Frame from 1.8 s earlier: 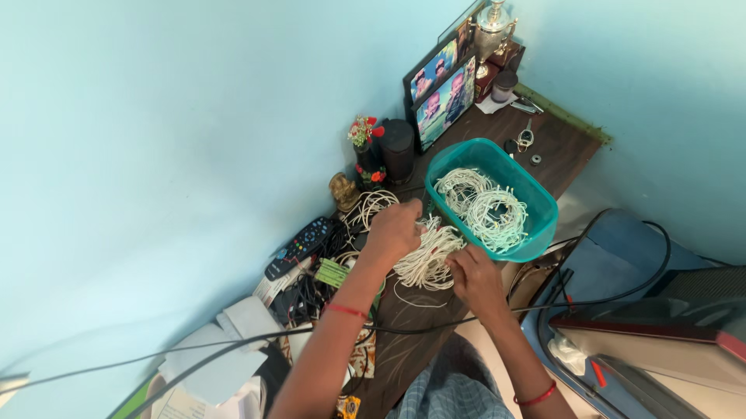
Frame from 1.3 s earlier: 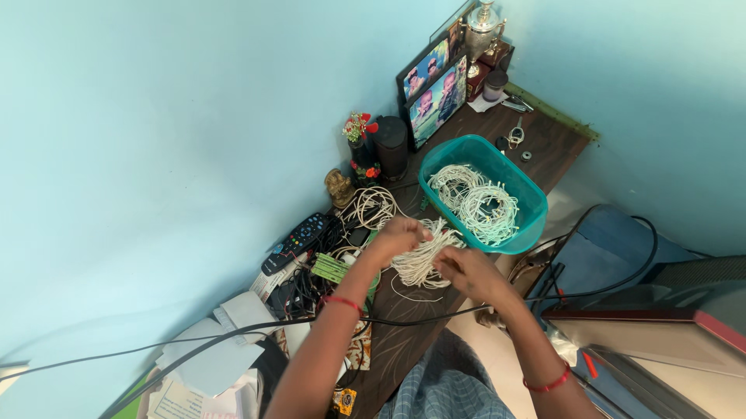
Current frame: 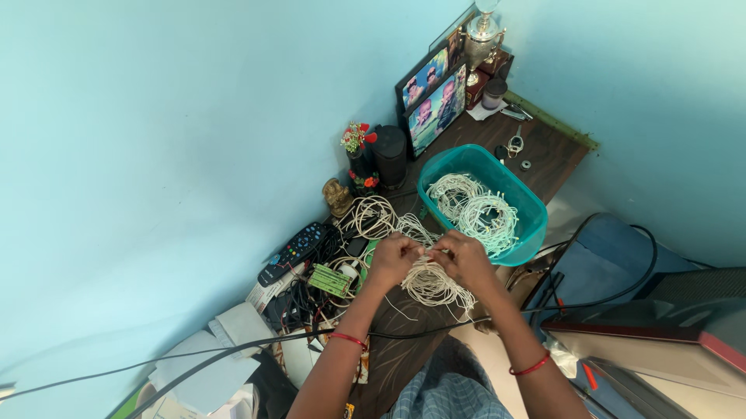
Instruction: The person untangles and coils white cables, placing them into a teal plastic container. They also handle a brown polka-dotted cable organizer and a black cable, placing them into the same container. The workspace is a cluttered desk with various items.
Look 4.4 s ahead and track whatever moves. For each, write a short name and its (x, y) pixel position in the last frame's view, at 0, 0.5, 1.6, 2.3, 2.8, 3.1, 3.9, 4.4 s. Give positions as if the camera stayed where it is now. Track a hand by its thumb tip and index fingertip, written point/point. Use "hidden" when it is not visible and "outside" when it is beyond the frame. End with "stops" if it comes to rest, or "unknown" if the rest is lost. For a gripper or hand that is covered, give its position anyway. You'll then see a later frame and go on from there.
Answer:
large bundle of thin white cord: (432, 277) (431, 268) (439, 273) (432, 273) (423, 269) (423, 264) (495, 126) (545, 108)
left hand: (422, 252)/(418, 253) (405, 259)/(398, 252) (426, 255)/(426, 247) (425, 254)/(425, 255) (403, 254)/(407, 251) (394, 224)/(390, 218) (443, 220)/(463, 203) (452, 182)/(438, 191)
right hand: (431, 255)/(435, 252) (449, 253)/(449, 258) (438, 236)/(438, 231) (437, 257)/(440, 253) (439, 267)/(435, 252) (439, 272)/(432, 252) (539, 129)/(513, 125) (577, 101)/(567, 85)

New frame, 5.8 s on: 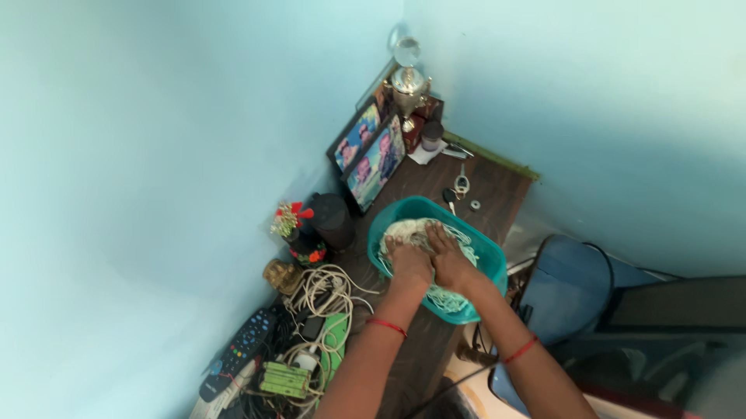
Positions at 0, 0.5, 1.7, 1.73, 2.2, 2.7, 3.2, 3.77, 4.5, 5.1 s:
large bundle of thin white cord: (413, 235) (416, 267) stops
thick white cable: (323, 286) (323, 286) (306, 289) (307, 288) (258, 333) (361, 225) (456, 240) (416, 230) (281, 258) (276, 287)
left hand: (420, 265)/(415, 254) (389, 276)/(379, 262) (306, 372)/(284, 346) (306, 372)/(283, 345) (306, 341)/(263, 321) (368, 283)/(338, 243) (296, 253)/(305, 247) (396, 366)/(423, 352) (323, 337)/(346, 323) (186, 342)/(213, 354)
right hand: (431, 268)/(417, 245) (465, 292)/(465, 262) (319, 280)/(307, 266) (320, 282)/(309, 269) (260, 233)/(253, 229) (384, 149)/(353, 152) (510, 169)/(497, 167) (503, 159)/(477, 153) (392, 339)/(382, 338) (437, 312)/(406, 297)

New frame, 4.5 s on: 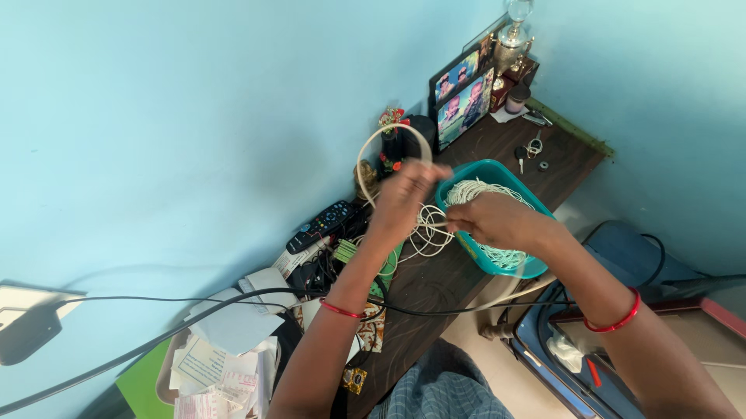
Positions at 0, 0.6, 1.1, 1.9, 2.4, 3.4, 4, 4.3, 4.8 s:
thick white cable: (399, 128) (380, 162) (452, 228) (437, 201) (420, 198) (496, 216) (495, 233) (501, 241) (501, 248)
left hand: (429, 172)/(441, 177) (329, 162)/(349, 169) (430, 213)/(448, 242) (428, 205)/(431, 215) (413, 191)/(430, 193) (485, 215)/(478, 224) (481, 242)/(482, 245) (488, 245)/(489, 246) (488, 244)/(490, 243)
right hand: (461, 220)/(452, 221) (495, 228)/(469, 214) (476, 205)/(474, 198) (481, 237)/(465, 228) (460, 283)/(447, 269) (508, 219)/(499, 214) (505, 233)/(506, 234) (510, 238)/(508, 238) (511, 241)/(508, 241)

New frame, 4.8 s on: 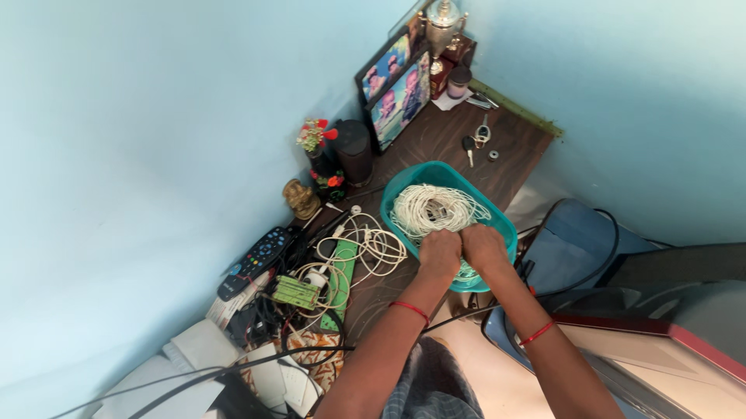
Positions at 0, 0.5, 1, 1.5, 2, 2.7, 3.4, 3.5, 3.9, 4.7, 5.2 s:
thick white cable: (463, 256) (453, 245) (465, 258) (460, 255) (468, 252) (463, 248) (462, 271) (455, 275) (458, 269) (454, 293) (455, 305)
left hand: (448, 252)/(451, 250) (438, 242)/(439, 242) (365, 248)/(353, 264) (444, 252)/(440, 254) (449, 272)/(451, 266) (452, 234)/(450, 232) (455, 248)/(448, 250) (453, 247)/(441, 241) (446, 240)/(432, 248) (445, 251)/(440, 257) (447, 271)/(430, 276)
right hand: (472, 246)/(470, 245) (471, 232)/(468, 224) (411, 255)/(407, 244) (475, 246)/(474, 242) (476, 246)/(472, 241) (475, 243)/(473, 242) (457, 262)/(451, 255) (450, 276)/(442, 267) (445, 283)/(459, 260) (443, 276)/(440, 270) (460, 296)/(466, 256)

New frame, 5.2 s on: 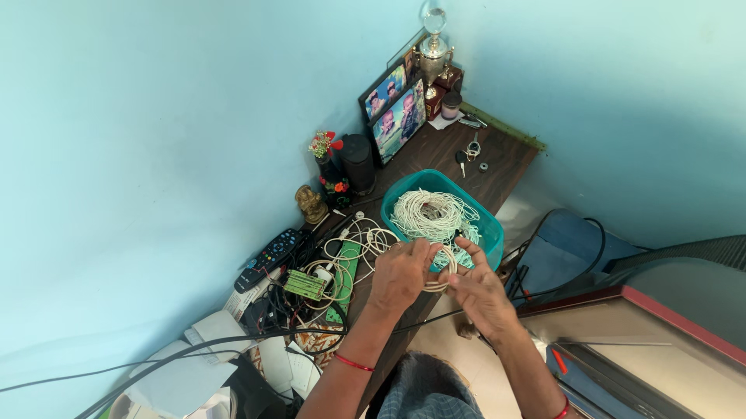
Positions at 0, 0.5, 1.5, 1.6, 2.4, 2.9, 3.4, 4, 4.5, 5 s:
thick white cable: (441, 267) (455, 240) (452, 255) stops
white cable with connectors: (375, 242) (375, 242) (373, 245) (374, 231) (448, 85) (431, 79) (379, 93) (353, 141) (325, 175) (328, 195)
brown polka-dotted strip with green back: (344, 279) (344, 279) (344, 279) (344, 279) (344, 279) (344, 279) (344, 279) (344, 279) (361, 264) (383, 213)
left hand: (438, 248)/(423, 255) (438, 225)/(430, 230) (336, 247)/(333, 237) (355, 253)/(341, 222) (317, 167)/(314, 176) (252, 161)/(250, 177) (170, 108)/(191, 117) (275, 133)/(292, 145) (280, 130)/(301, 145) (286, 146)/(301, 161)
right hand: (451, 273)/(457, 241) (476, 242)/(470, 225) (383, 234)/(392, 228) (368, 214)/(382, 215) (626, 30)/(593, 46) (607, 14)/(581, 23) unknown

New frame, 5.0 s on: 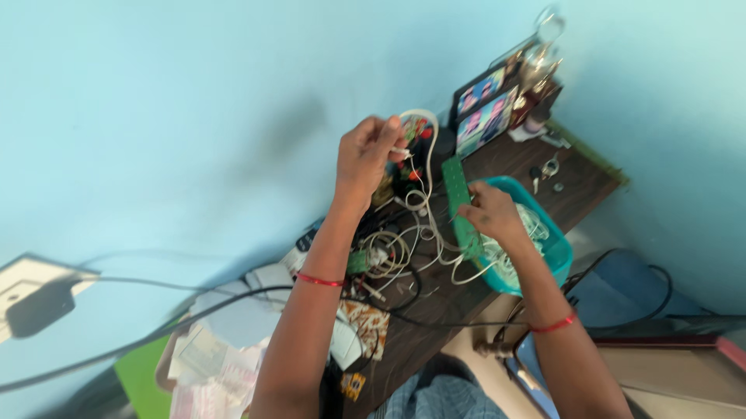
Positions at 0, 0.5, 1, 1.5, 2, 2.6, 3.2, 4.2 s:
white cable with connectors: (430, 175) (451, 221) (451, 248) (447, 204) (451, 254) (431, 231) (470, 227) (397, 198)
brown polka-dotted strip with green back: (460, 207) (521, 168) (454, 221) (435, 184) (414, 163) (422, 173) (440, 255) (359, 150)
left hand: (395, 120)/(400, 138) (448, 161)/(451, 160) (440, 230)/(443, 215) (421, 204)/(421, 198) (411, 183)/(412, 175) (415, 207)/(407, 199) (424, 270)/(423, 257) (373, 174)/(361, 168)
right hand: (461, 209)/(469, 195) (504, 192)/(509, 173) (475, 229)/(482, 207) (437, 245)/(445, 223) (394, 251)/(393, 232) (433, 263)/(428, 252) (493, 196)/(481, 195) (420, 293)/(415, 289)

